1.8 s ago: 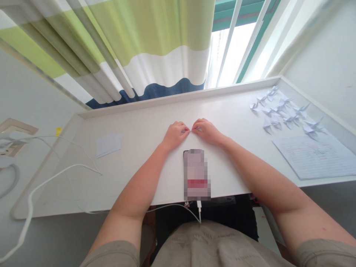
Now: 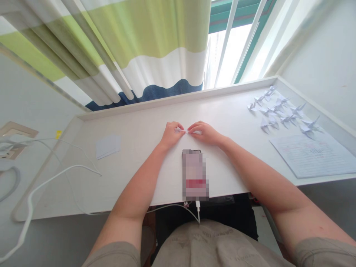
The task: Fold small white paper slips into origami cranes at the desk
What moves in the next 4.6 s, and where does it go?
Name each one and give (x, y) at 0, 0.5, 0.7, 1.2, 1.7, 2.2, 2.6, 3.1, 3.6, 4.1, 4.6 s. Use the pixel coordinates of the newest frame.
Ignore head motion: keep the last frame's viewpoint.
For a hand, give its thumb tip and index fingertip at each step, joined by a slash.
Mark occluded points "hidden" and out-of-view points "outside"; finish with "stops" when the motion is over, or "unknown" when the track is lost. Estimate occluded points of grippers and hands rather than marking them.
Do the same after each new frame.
left hand: (184, 133)/(183, 131) (184, 132)/(183, 132) (184, 132)/(184, 133) (184, 132)/(185, 133) (187, 135)/(189, 134) (185, 136)/(189, 136) stops
right hand: (191, 134)/(187, 136) (197, 130)/(188, 130) (195, 133)/(186, 135) (188, 139)/(189, 138) (194, 135)/(188, 137) (191, 138)/(189, 141) (190, 138)/(188, 141) (190, 136)/(189, 137) stops

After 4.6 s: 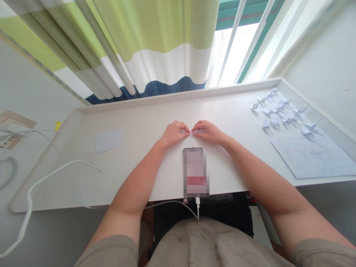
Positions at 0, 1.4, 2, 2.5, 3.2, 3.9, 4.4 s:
small folded white paper: (191, 132) (191, 125) (192, 126) (192, 126) (192, 127) (190, 123) (192, 124)
left hand: (188, 134)/(190, 135) (195, 125)/(191, 126) (194, 125)/(190, 127) (195, 127)/(190, 128) (194, 130)/(190, 125) (196, 126)/(192, 121) (196, 125)/(192, 122)
right hand: (194, 133)/(191, 133) (191, 125)/(193, 129) (191, 126)/(194, 130) (190, 126)/(193, 130) (189, 127)/(193, 132) (194, 121)/(195, 121) (194, 122)/(195, 123)

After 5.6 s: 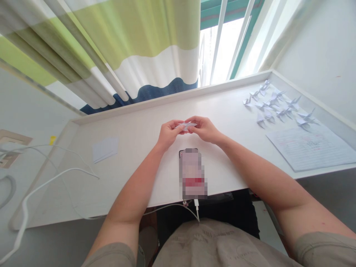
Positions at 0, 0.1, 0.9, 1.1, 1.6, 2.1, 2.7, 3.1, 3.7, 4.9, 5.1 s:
left hand: (188, 124)/(185, 123) (187, 123)/(184, 124) (188, 126)/(182, 126) (188, 126)/(182, 126) (189, 128)/(184, 126) (187, 128)/(183, 125) (186, 124)/(185, 126) (186, 127)/(185, 127) (184, 135)/(185, 137) stops
right hand: (184, 128)/(185, 124) (184, 129)/(184, 125) (183, 132)/(184, 128) (183, 132)/(185, 129) (182, 131)/(185, 130) (185, 127)/(187, 126) (183, 130)/(186, 124) (185, 128)/(185, 128) (188, 134)/(186, 136) (187, 131)/(187, 132) (188, 131)/(187, 133)

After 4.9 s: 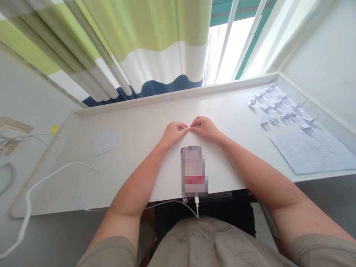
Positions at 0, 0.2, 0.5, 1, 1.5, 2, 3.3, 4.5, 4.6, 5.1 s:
left hand: (188, 129)/(186, 133) (188, 131)/(186, 133) (188, 131)/(186, 134) (187, 130)/(185, 133) (187, 130)/(186, 133) (184, 127)/(181, 126) (188, 132)/(189, 136) (192, 135)/(189, 135) (191, 134)/(189, 135) (184, 132)/(187, 134)
right hand: (190, 128)/(190, 130) (191, 129)/(190, 131) (192, 129)/(191, 132) (191, 128)/(193, 132) (191, 129)/(191, 128) (192, 130)/(190, 132) (191, 134)/(189, 133) (191, 134)/(187, 123) (191, 134)/(186, 127) (191, 133)/(186, 134)

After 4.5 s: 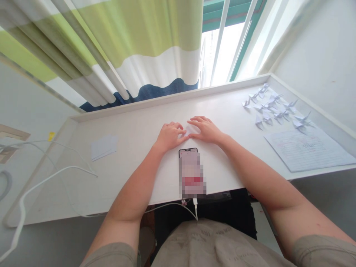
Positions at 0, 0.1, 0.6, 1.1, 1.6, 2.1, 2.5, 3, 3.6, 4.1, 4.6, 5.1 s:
small folded white paper: (189, 131) (188, 132) (184, 132) (185, 131) (184, 130) (185, 131) (185, 131) (185, 130) (184, 130) (184, 129) (184, 130) (183, 124)
left hand: (189, 137)/(186, 137) (188, 136)/(187, 136) (181, 134)/(184, 136) (184, 134)/(185, 136) (183, 132)/(183, 131) (184, 134)/(184, 135) (185, 134)/(183, 133) (184, 132)/(185, 131) (183, 131)/(185, 133) (184, 131)/(184, 132) (184, 131)/(184, 132) (176, 120)/(178, 122)
right hand: (188, 136)/(184, 125) (188, 136)/(184, 129) (188, 135)/(183, 136) (185, 133)/(184, 136) (186, 131)/(183, 130) (187, 132)/(186, 136) (187, 132)/(187, 134) (187, 131)/(186, 133) (187, 131)/(185, 131) (187, 130)/(185, 131) (187, 128)/(184, 129) (185, 125)/(188, 125)

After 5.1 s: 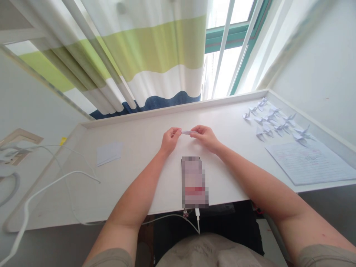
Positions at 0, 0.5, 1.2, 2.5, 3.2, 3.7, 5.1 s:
left hand: (180, 129)/(181, 131) (187, 133)/(186, 137) (188, 132)/(187, 136) (191, 133)/(188, 133) (190, 132)/(189, 134) (190, 133)/(189, 136) (190, 133)/(183, 129)

